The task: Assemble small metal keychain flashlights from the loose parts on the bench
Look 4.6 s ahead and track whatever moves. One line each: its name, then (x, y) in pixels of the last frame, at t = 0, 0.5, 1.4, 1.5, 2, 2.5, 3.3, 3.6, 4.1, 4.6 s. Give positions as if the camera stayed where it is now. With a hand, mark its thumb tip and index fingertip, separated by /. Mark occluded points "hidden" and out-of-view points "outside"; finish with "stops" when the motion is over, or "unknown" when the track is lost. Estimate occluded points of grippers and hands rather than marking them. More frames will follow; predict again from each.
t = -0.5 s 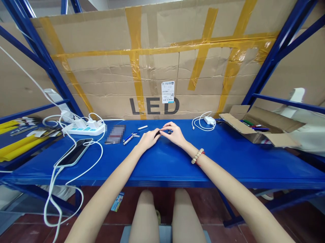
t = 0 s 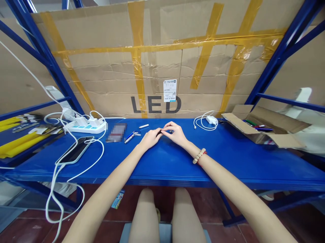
right hand: (162, 131)/(161, 131) (162, 131)/(162, 131) (169, 132)/(169, 130) (169, 132)/(169, 130) (167, 130)/(169, 131) (166, 132)/(167, 131) (165, 129)/(163, 125) stops

